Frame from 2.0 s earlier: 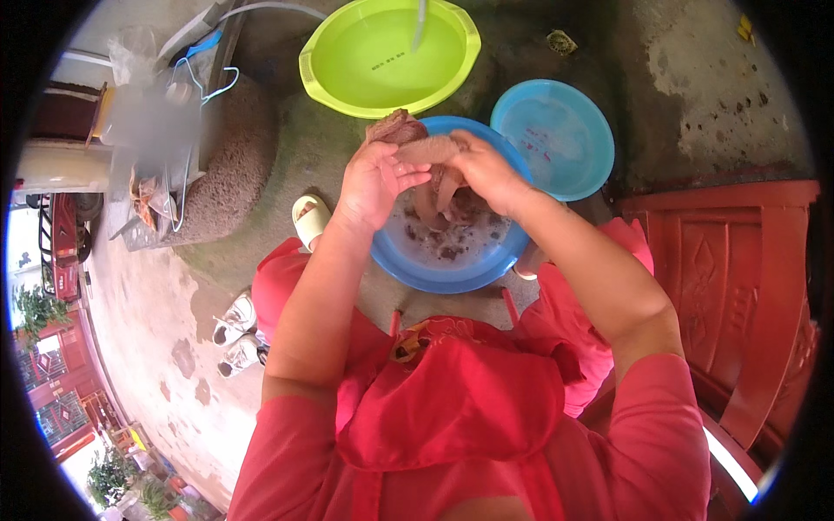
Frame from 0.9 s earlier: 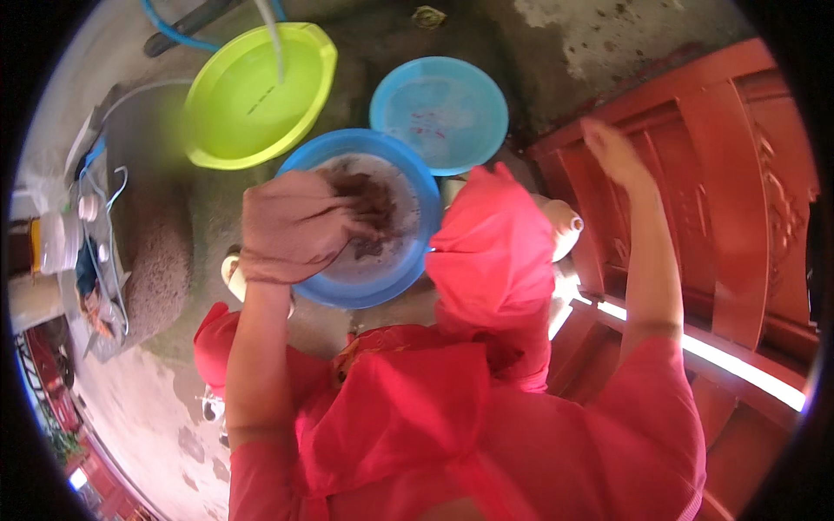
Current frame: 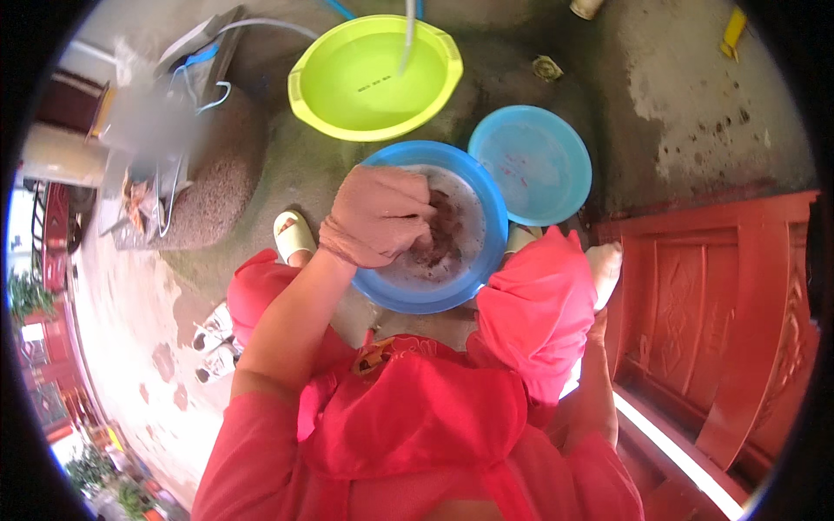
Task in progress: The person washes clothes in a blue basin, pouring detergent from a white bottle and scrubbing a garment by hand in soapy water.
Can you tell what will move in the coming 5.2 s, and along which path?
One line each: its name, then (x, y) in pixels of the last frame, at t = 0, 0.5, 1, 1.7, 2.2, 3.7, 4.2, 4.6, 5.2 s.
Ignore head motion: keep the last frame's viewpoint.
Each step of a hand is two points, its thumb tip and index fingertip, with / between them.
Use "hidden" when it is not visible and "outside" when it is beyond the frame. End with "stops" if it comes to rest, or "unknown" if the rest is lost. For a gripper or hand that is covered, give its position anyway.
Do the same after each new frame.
brown knitted garment: (388, 218) (374, 211) (361, 226) (359, 222) (360, 219) (374, 205) (373, 209) (360, 234) (356, 262)
white detergent bottle: (603, 271) (497, 174) (408, 194) (420, 172) (428, 164) (596, 245) (599, 314) (582, 296) (558, 270)
left hand: (422, 230)/(419, 223) (415, 221)/(407, 214) (412, 210)/(401, 185) (412, 206)/(403, 200) (410, 205)/(396, 202) (414, 208)/(411, 203) (411, 220)/(411, 208) (380, 233)/(392, 215) (356, 239)/(373, 214)
right hand: (581, 306)/(589, 299) (585, 199)/(592, 182) (489, 183)/(510, 148) (479, 164)/(506, 118) (474, 156)/(502, 111) (604, 279)/(608, 269) (575, 342)/(586, 330) (675, 285)/(680, 272) (430, 219)/(452, 200)

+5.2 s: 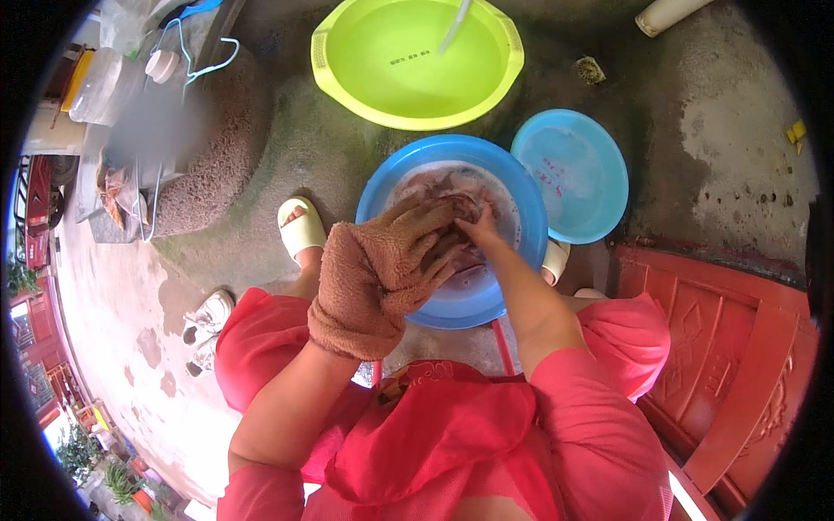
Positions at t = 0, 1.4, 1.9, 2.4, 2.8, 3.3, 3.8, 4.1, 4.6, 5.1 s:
brown knitted garment: (384, 271) (392, 284) (375, 291) (384, 271) (392, 255) (458, 263) (419, 246) (414, 249) (434, 270) (429, 261)
left hand: (417, 276)/(433, 239) (420, 316)/(431, 298) (391, 304)/(402, 287) (388, 288)/(397, 272) (345, 236)/(354, 251) (394, 204)/(404, 238) (407, 209)/(413, 232) (406, 222)/(402, 233) (454, 285)/(466, 266) (461, 239)/(467, 256)
right hand: (458, 218)/(483, 199) (468, 251)/(468, 246) (452, 210)/(466, 189) (457, 254)/(456, 248) (530, 215)/(522, 215) (592, 190)/(540, 182) (493, 240)/(492, 223) (505, 233)/(513, 235) (466, 218)/(441, 216) (464, 274)/(448, 260)

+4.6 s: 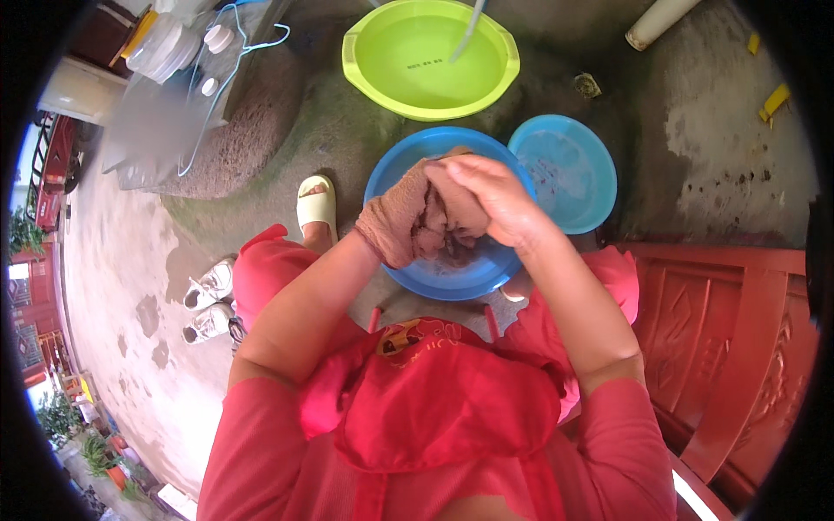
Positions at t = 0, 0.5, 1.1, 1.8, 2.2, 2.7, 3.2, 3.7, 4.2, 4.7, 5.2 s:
brown knitted garment: (427, 212) (425, 214) (407, 198) (434, 209) (417, 203) (433, 188) (431, 200) (450, 199) (446, 207) (438, 208) (465, 222)
left hand: (445, 234)/(456, 217) (451, 187)/(456, 206) (450, 203)/(451, 187) (465, 171)/(473, 149) (461, 177)/(462, 163) (459, 193)/(453, 186) (473, 222)/(479, 202) (465, 231)/(477, 179) (469, 232)/(483, 200) (464, 231)/(456, 204) (440, 204)/(446, 217)
right hand: (453, 160)/(434, 164) (455, 231)/(442, 223) (430, 248)/(427, 235) (451, 159)/(442, 151) (446, 166)/(437, 159) (413, 217)/(409, 188) (472, 176)/(444, 182) (496, 154)/(478, 159) (485, 142)/(488, 136) (425, 254)/(451, 183) (479, 208)/(488, 199)

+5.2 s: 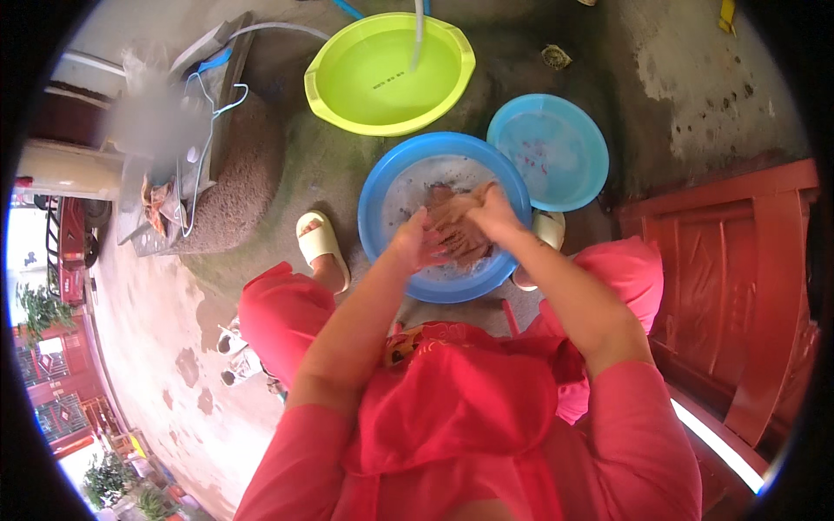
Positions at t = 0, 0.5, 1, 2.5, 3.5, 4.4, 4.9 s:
brown knitted garment: (456, 224) (443, 243) (453, 240) (452, 233) (435, 232) (439, 235) (427, 230)
left hand: (428, 213)/(440, 224) (421, 232)/(441, 223) (439, 230)/(449, 221) (442, 232)/(447, 218) (419, 233)/(437, 223) (429, 230)/(447, 228) (414, 230)/(445, 221)
right hand: (464, 207)/(474, 197) (433, 217)/(449, 221) (459, 208)/(463, 223) (467, 198)/(462, 219) (433, 218)/(442, 220) (455, 207)/(460, 205) (412, 292)/(410, 288)

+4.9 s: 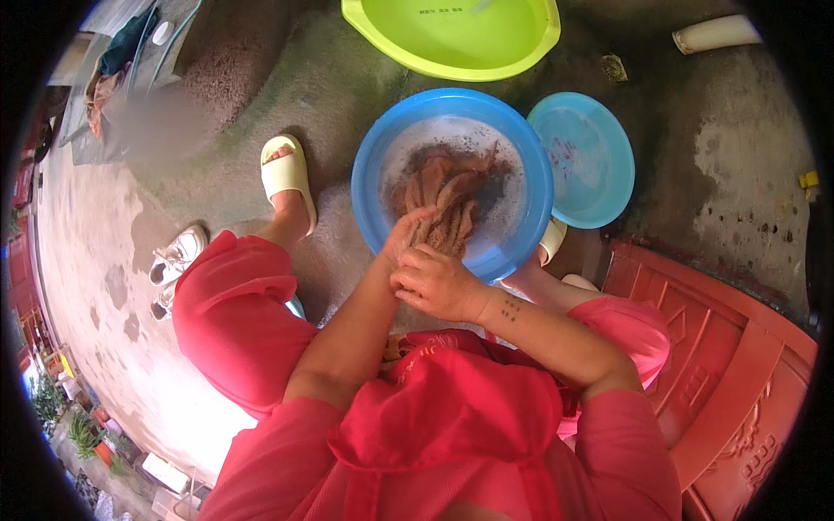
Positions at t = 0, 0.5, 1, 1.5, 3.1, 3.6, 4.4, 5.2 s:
brown knitted garment: (443, 206) (432, 193) (438, 208) (446, 213) (419, 228) (447, 198) (411, 241) (441, 196)
left hand: (423, 197)/(461, 198) (431, 202)/(451, 198) (442, 204)/(461, 202) (432, 203)/(443, 211) (407, 227)/(430, 216) (454, 230)/(457, 215) (394, 186)/(435, 186) (443, 217)/(442, 219)
right hand: (407, 278)/(408, 274) (440, 190)/(446, 201) (447, 184)/(460, 193) (447, 206)/(452, 192) (411, 275)/(418, 258) (484, 181)/(494, 169) (403, 255)/(401, 226) (442, 214)/(450, 189)

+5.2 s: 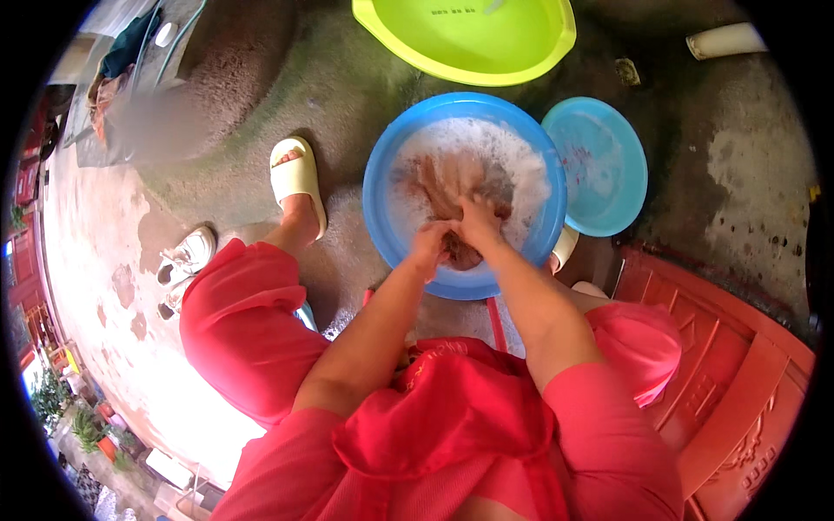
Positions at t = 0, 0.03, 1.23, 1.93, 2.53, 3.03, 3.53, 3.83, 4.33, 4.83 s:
brown knitted garment: (453, 202) (454, 205) (448, 222) (455, 199) (464, 206) (454, 198) (442, 210) (452, 190) (540, 199) (500, 208)
left hand: (456, 223)/(455, 225) (448, 218)/(452, 222) (438, 233)/(436, 225) (422, 190)/(428, 200) (481, 195)/(491, 184) (462, 242)/(458, 218) (440, 225)/(434, 216) (444, 207)/(437, 196) (498, 197)/(502, 164) (486, 161)/(501, 151)
right hand: (455, 220)/(463, 195) (453, 223)/(461, 200) (445, 230)/(458, 191) (457, 187)/(464, 179) (466, 206)/(477, 203) (434, 223)/(449, 187) (442, 199)/(449, 189) (473, 180)/(476, 178) (657, 262)/(681, 205) (563, 188)/(560, 154)

